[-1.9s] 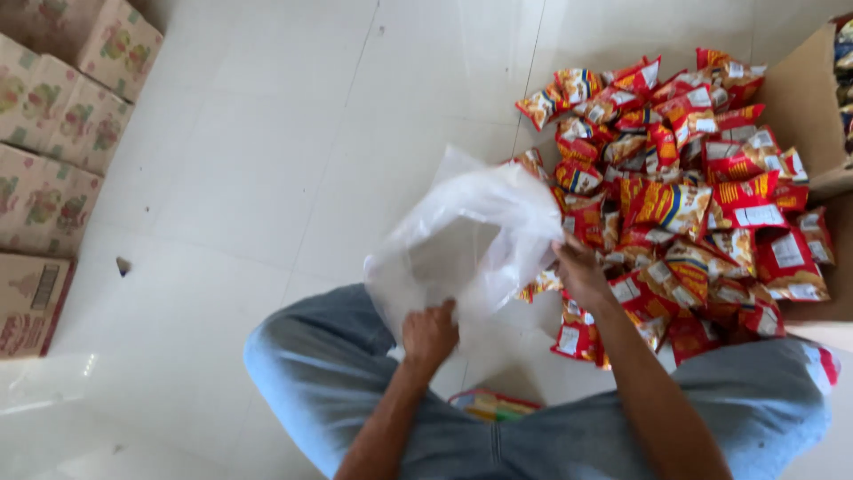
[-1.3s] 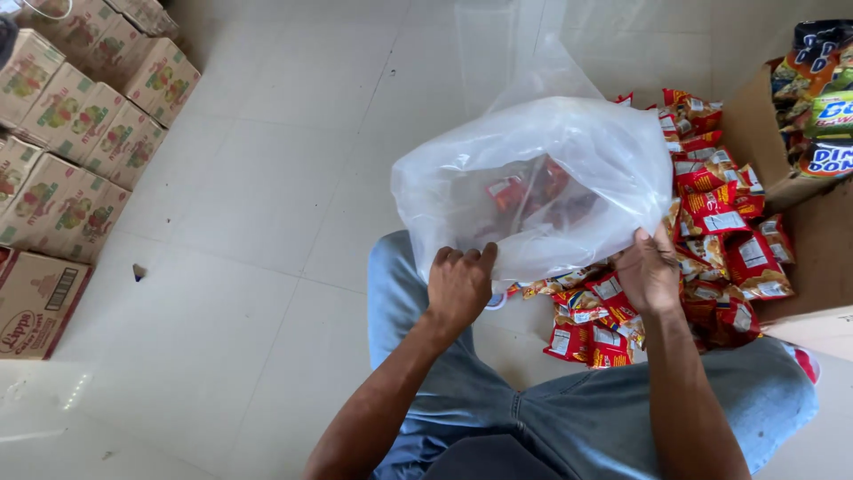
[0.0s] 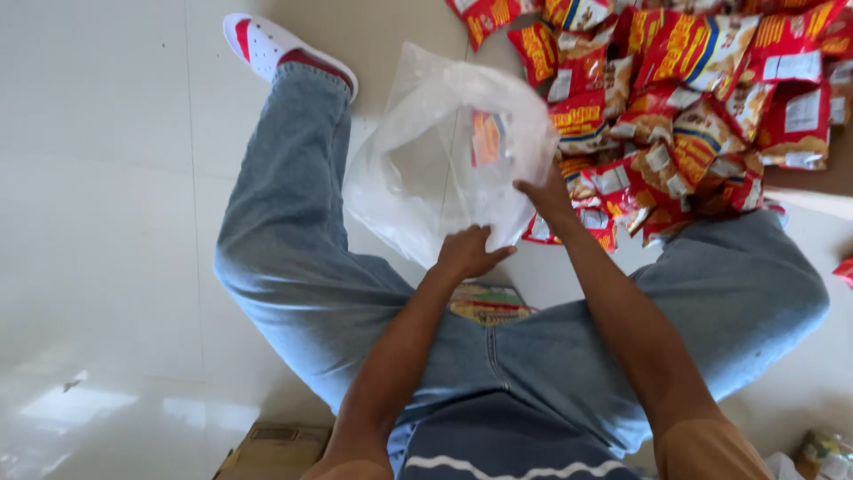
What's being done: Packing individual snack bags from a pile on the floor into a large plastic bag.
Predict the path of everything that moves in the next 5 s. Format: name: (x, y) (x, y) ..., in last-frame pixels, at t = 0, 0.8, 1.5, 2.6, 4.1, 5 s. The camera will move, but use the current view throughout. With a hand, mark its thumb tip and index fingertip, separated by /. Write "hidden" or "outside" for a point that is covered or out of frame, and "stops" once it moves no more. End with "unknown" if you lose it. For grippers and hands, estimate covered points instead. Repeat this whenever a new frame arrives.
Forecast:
large clear plastic bag: (450, 157) (452, 211) (444, 178) (443, 196) (443, 174) (461, 166)
red PeeWee snack bag: hidden hidden hidden (438, 109) (443, 184) hidden
left hand: (505, 245)/(488, 229) (423, 175)/(404, 159) (421, 178)/(408, 157) (415, 163)/(409, 162) (391, 126)/(400, 130) (413, 127)/(421, 132)
right hand: (514, 185)/(531, 156) (522, 219)/(539, 181) (532, 114)/(536, 105) (465, 108)/(474, 79) (451, 184)/(472, 187) (440, 138)/(444, 136)

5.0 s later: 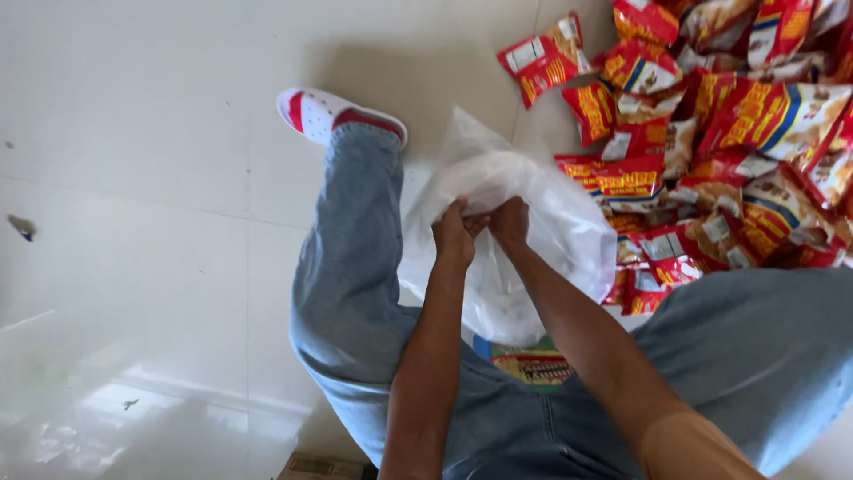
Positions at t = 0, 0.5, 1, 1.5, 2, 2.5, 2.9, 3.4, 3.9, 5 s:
large clear plastic bag: (509, 240) (502, 209) (477, 221) (474, 243) (479, 226) (479, 220) (473, 210) (461, 211) (452, 208) (458, 179)
red PeeWee snack bag: hidden hidden hidden (416, 175) (418, 139) stops
red PeeWee snack bag: (646, 141) (646, 141) (646, 141) (646, 141) (646, 141) (628, 151) (605, 124) (436, 179) (434, 167) (423, 149)
red PeeWee snack bag: (589, 112) (589, 112) (589, 112) (589, 112) (589, 112) (589, 112) (589, 112) (589, 112) (589, 112) (587, 90)
left hand: (465, 199)/(472, 201) (483, 224)/(483, 217) (452, 212)/(448, 184) (438, 216)/(438, 181) (466, 216)/(463, 187) (494, 213)/(482, 190) (486, 232)/(479, 228) (490, 246)/(483, 247) (482, 215)/(477, 209) (485, 233)/(473, 205)
right hand: (489, 206)/(493, 203) (477, 199)/(474, 200) (488, 292)/(480, 256) (522, 314)/(514, 284) (509, 254)/(501, 252) (629, 133)/(658, 114) (607, 142)/(633, 117) (459, 173)/(457, 163) (464, 167)/(461, 141) (589, 117)/(602, 74)

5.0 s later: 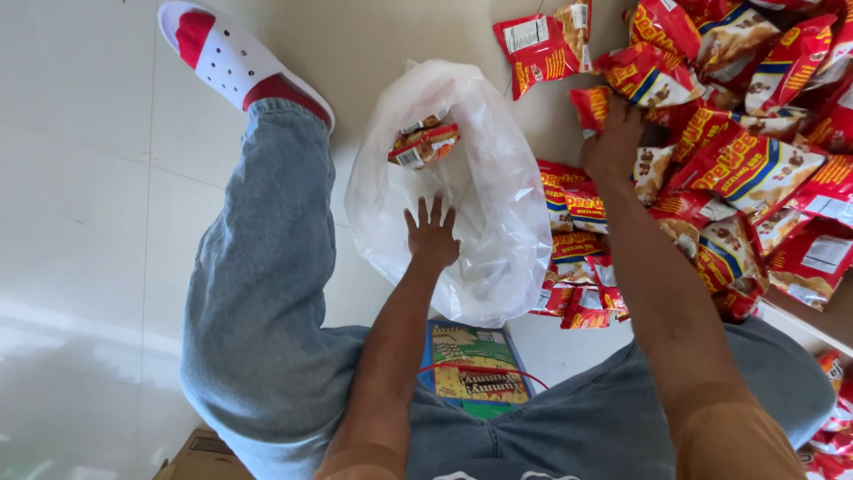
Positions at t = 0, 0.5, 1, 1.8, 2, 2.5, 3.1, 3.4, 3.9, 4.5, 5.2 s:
red PeeWee snack bag: (596, 109) (476, 187) (430, 184) (424, 183) (426, 187) (411, 186) (423, 174) (436, 175) (423, 174) stops
red PeeWee snack bag: (645, 173) (645, 173) (645, 173) (645, 173) (645, 173) (629, 182) (608, 177) (566, 167) (464, 202) (436, 212) (429, 205)
left hand: (460, 243)/(450, 209) (448, 244)/(439, 222) (455, 204)/(443, 201) (414, 182)/(425, 185) (423, 188)/(421, 190) (428, 189)/(421, 203) (428, 197)/(426, 188) (427, 192)/(428, 187) (409, 176)/(395, 171) (405, 172)/(399, 173) (422, 218)/(421, 224)
right hand: (591, 139)/(617, 95) (520, 179)/(502, 153) (446, 178)/(433, 157) (442, 194)/(444, 162) (447, 196)/(449, 160) (551, 185)/(562, 158) (592, 190)/(607, 166) (574, 171)/(591, 143) (503, 210)/(498, 194) (450, 205)/(440, 195) (452, 196)/(445, 192)

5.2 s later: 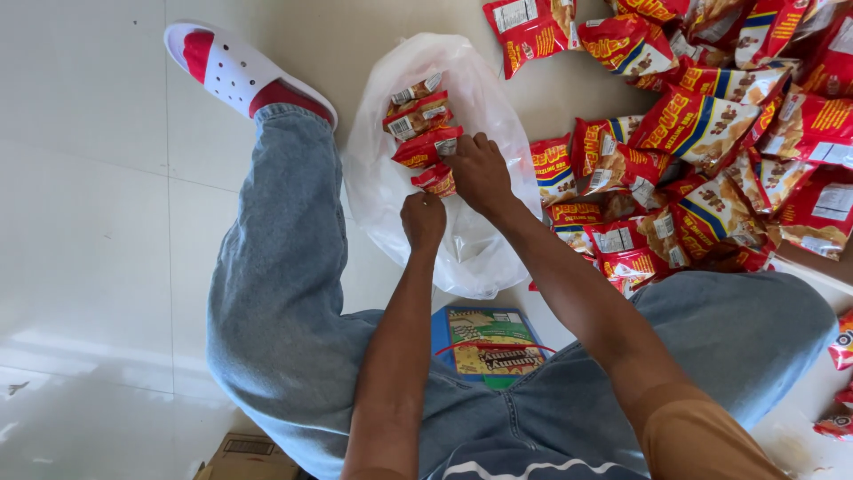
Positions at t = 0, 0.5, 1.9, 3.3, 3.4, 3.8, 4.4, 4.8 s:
red PeeWee snack bag: (552, 171) (552, 171) (542, 143) (441, 219) (443, 218) (442, 208) (440, 210) (439, 201)
red PeeWee snack bag: (636, 241) (636, 241) (636, 241) (636, 241) (636, 241) (636, 241) (636, 241) (612, 249)
left hand: (431, 194)/(430, 201) (436, 226)/(414, 198) (547, 160)/(525, 157) (433, 226)/(420, 211) (432, 223)/(417, 210) (433, 218)/(415, 213) (426, 220)/(397, 210) (502, 227)/(495, 212)
right hand: (458, 167)/(450, 164) (463, 162)/(454, 156) (552, 169)/(567, 150) (457, 229)/(461, 212) (455, 225)/(459, 211) (459, 214)/(458, 203) (480, 221)/(482, 201) (647, 233)/(655, 225)

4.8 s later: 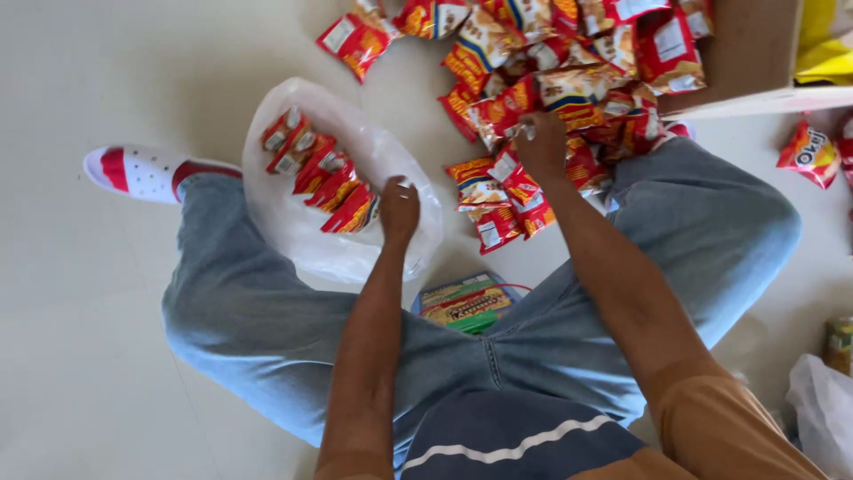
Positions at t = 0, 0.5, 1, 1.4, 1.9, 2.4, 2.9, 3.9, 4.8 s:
red PeeWee snack bag: (517, 171) (516, 150) (453, 150) (390, 172) (389, 180) (377, 205) (366, 200) stops
red PeeWee snack bag: hidden hidden hidden (521, 160) (521, 160) (521, 160) (521, 160) (526, 128) (374, 224)
left hand: (409, 187)/(399, 179) (527, 191)/(496, 152) (452, 178)/(436, 156) (389, 206)/(380, 184) (379, 218)/(357, 201) (396, 234)/(380, 237) (396, 220)/(377, 215) (478, 202)/(469, 185) (403, 253)/(394, 241)
right hand: (516, 135)/(519, 127) (539, 152)/(551, 146) (482, 151)/(484, 134) (403, 170)/(403, 159) (403, 174)/(401, 172) (388, 195)/(393, 191) (441, 157)/(436, 153) (537, 129)/(552, 126) (392, 211)/(380, 204)

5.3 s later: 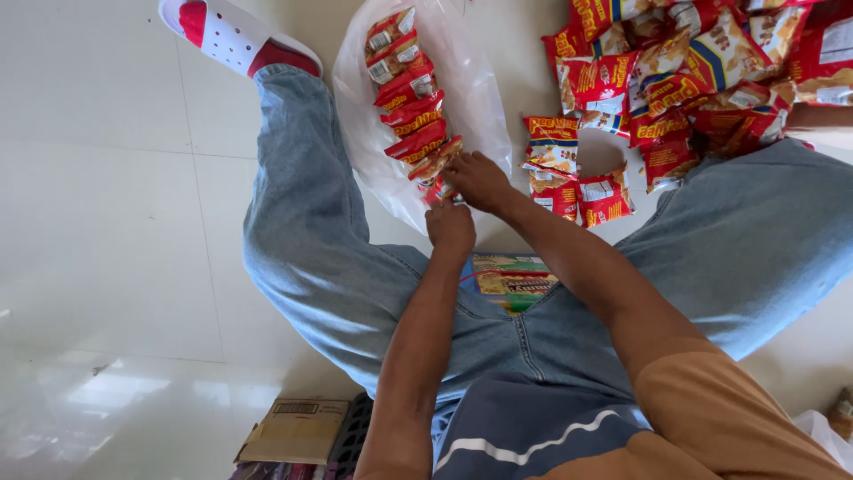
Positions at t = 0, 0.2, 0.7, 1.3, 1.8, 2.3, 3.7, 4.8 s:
large clear plastic bag: (422, 113) (426, 118) (421, 107) (442, 116) (442, 116) (442, 116) (433, 90) (418, 91)
red PeeWee snack bag: (439, 191) (441, 184) (445, 182) (463, 168) stops
red PeeWee snack bag: (604, 197) (604, 197) (604, 197) (614, 204) (609, 203) (638, 220) (491, 168) (471, 178)
left hand: (463, 221)/(459, 217) (475, 226)/(471, 222) (488, 226)/(479, 216) (548, 189)/(538, 184) (588, 225)/(577, 208) (611, 252)/(625, 205) (474, 185)/(465, 148) (455, 186)/(456, 178)
right hand: (457, 186)/(447, 172) (452, 182)/(442, 168) (451, 171)/(445, 155) (622, 199)/(635, 194) (615, 213)/(615, 228) (638, 221)/(636, 231) (494, 184)/(518, 174) (502, 195)/(501, 192)

